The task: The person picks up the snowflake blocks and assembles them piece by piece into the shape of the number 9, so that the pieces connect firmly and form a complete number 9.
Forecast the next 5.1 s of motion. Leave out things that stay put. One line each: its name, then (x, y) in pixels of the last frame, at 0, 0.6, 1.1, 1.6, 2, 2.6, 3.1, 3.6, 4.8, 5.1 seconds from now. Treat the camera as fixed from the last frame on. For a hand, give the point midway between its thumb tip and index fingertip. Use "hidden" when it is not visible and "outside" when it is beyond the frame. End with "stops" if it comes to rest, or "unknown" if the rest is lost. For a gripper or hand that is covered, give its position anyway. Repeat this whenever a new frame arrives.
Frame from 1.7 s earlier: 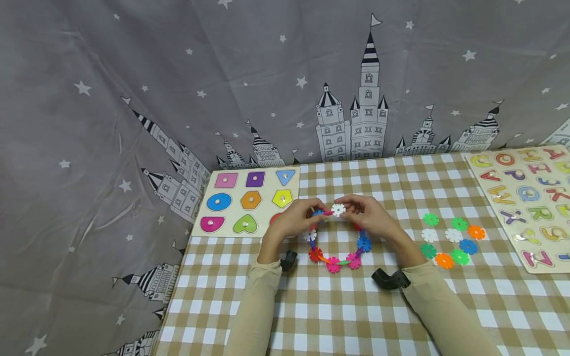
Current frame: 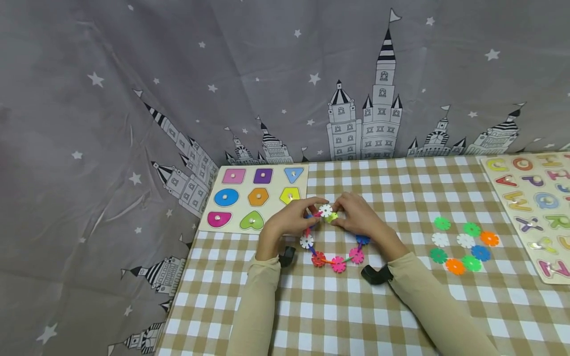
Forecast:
ring of multicolored snowflake blocks: (335, 238) (335, 238) (335, 238) (337, 238) (338, 238) (339, 240) (340, 241) (340, 241) (345, 243) (348, 241)
left hand: (313, 211) (315, 211) (315, 211) (319, 213) (323, 211) (323, 213) (324, 217) (322, 216) (329, 220) (330, 219)
right hand: (322, 217) (331, 211) (332, 211) (331, 210) (331, 210) (341, 212) (340, 218) (340, 217) (338, 220) (340, 213)

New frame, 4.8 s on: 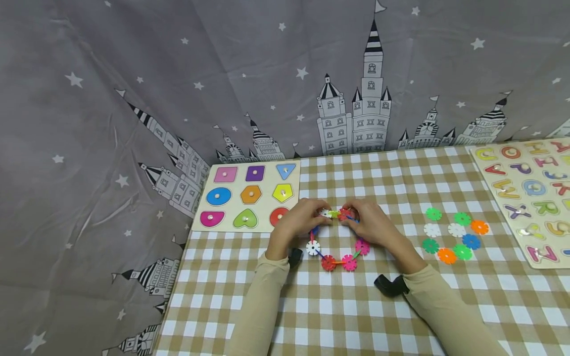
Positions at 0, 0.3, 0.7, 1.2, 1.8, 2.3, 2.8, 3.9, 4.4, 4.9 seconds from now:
light green snowflake block: (433, 214) (433, 214) (433, 214) (433, 214) (433, 214) (433, 214) hidden (409, 204) (364, 208) (362, 209)
left hand: (321, 216) (323, 214) (321, 215) (321, 212) (318, 222) (317, 221) (326, 208) (339, 212) stops
right hand: (331, 215) (332, 209) (333, 210) (342, 208) (344, 214) (337, 211) (375, 200) (393, 198) (354, 206) (353, 208)

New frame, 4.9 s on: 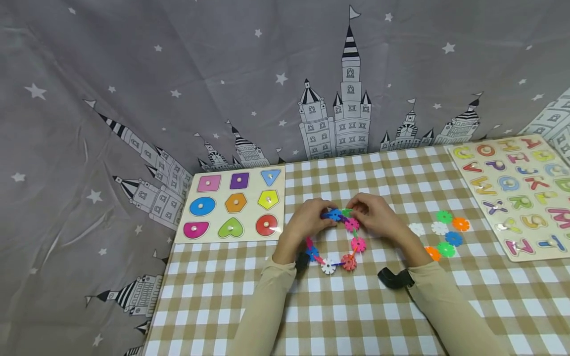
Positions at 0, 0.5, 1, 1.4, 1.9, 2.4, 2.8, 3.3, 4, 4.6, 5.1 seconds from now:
white snowflake block: (416, 229) (416, 229) (416, 229) (416, 229) (416, 229) (416, 229) (416, 229) (417, 229) (385, 212) (363, 212) (361, 214)
left hand: (327, 215) (327, 215) (328, 214) (329, 215) (331, 217) (331, 217) (332, 217) (338, 210) (336, 217) stops
right hand: (338, 212) (336, 213) (338, 212) (336, 214) (336, 215) (334, 213) (358, 209) (404, 230) (376, 209) (354, 207) (353, 210)

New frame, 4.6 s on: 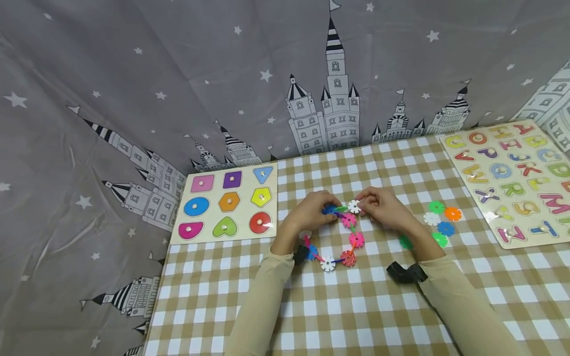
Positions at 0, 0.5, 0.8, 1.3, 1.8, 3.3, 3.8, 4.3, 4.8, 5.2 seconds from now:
dark green snowflake block: (405, 241) (405, 241) hidden hidden hidden (409, 239) (379, 205) (370, 205) stops
left hand: (329, 212) (329, 216) (328, 216) (328, 214) (330, 215) (340, 210) stops
right hand: (345, 202) (344, 205) (344, 208) (345, 205) (345, 205) (392, 238) (364, 208) (357, 207) stops

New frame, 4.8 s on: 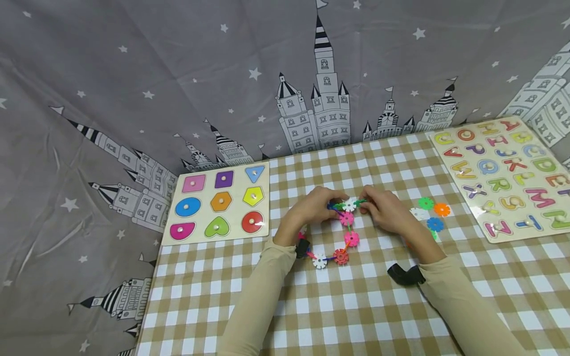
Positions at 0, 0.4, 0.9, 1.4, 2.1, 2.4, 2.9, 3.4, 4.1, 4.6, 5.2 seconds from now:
white snowflake block: (419, 214) (419, 214) (419, 214) (419, 214) (419, 214) (417, 213) (414, 211) (391, 203) (370, 204) stops
right hand: (349, 204) (348, 205) (348, 205) (347, 206) (346, 207) (362, 202) (398, 212) (380, 201) (361, 201) stops

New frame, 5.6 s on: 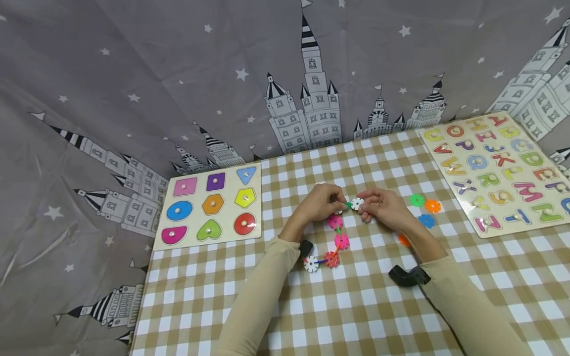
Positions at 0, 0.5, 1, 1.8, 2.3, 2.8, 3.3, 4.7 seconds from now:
ring of multicolored snowflake blocks: (321, 239) (320, 236) (317, 231) stops
dark green snowflake block: (349, 205) (349, 202) (346, 196) stops
white snowflake block: (357, 204) (356, 202) (355, 198) (355, 195) (353, 194) (352, 193) (352, 192) (353, 196)
right hand: (348, 201) (348, 200) (349, 194) (345, 198) (343, 195) (341, 193) (340, 192) (386, 244)

